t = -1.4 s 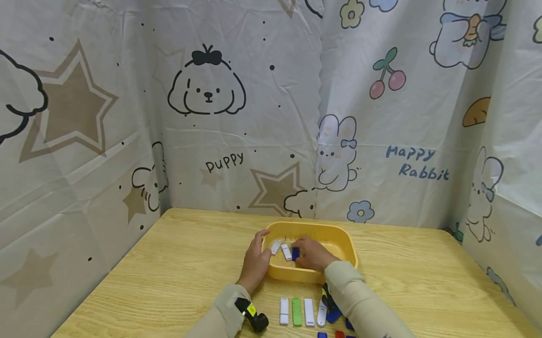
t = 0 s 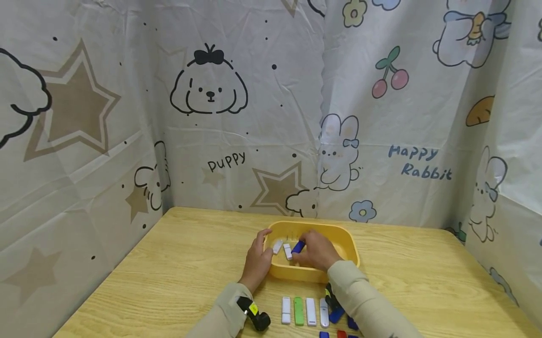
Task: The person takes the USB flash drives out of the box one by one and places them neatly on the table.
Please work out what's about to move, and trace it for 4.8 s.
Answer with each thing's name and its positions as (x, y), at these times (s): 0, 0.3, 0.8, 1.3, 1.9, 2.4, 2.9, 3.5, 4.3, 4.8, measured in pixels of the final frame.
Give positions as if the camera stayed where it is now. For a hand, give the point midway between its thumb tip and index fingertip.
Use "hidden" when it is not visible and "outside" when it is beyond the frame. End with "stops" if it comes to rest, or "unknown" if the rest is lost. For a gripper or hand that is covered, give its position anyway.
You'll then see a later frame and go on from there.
dark blue USB flash drive: (298, 248) (299, 243) (303, 257) (310, 296) (312, 327) (313, 332) (312, 337) stops
right hand: (289, 249) (291, 243) (294, 255) (299, 293) (299, 325) (302, 331) (302, 336) stops

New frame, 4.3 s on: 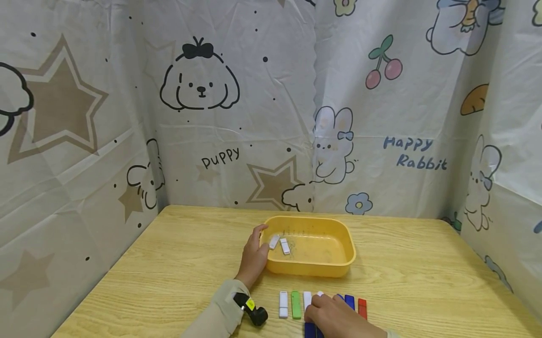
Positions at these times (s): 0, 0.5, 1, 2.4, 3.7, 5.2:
right hand: (297, 330) (297, 329) (292, 314) (279, 241) (278, 247) (284, 242)

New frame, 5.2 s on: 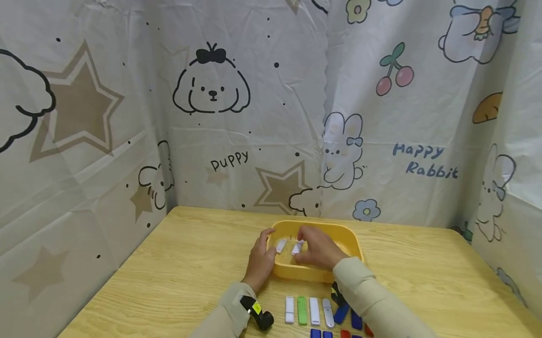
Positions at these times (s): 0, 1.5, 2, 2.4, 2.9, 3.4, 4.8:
white rectangular USB flash drive: (297, 248) (302, 332) stops
right hand: (291, 246) (296, 328) outside outside outside outside (290, 315)

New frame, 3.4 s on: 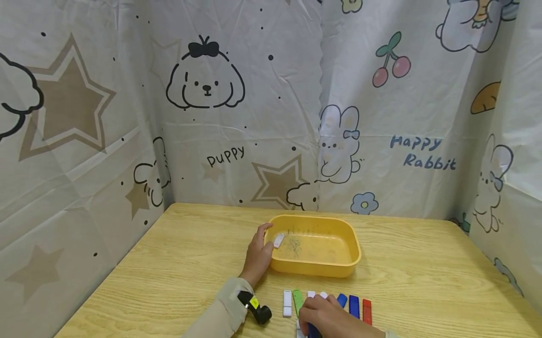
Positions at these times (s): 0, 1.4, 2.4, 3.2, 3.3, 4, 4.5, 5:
right hand: (295, 334) (288, 309) (268, 238) (269, 242) stops

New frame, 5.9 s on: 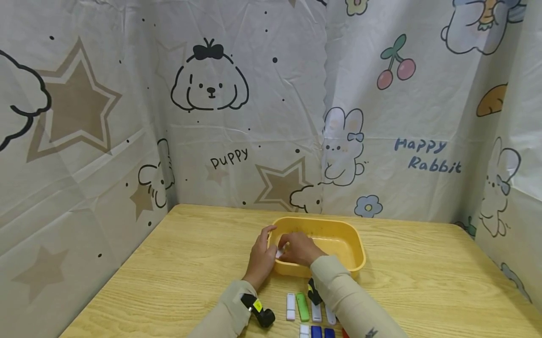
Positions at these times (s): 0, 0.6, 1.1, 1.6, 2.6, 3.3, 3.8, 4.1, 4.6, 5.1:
white USB flash drive: (279, 253) (278, 254) (279, 254) (281, 250) (285, 249) (285, 284) (289, 325) (290, 333) stops
right hand: (273, 250) (274, 251) (274, 251) (275, 248) (280, 252) (280, 288) (281, 322) (282, 333) (283, 337) outside

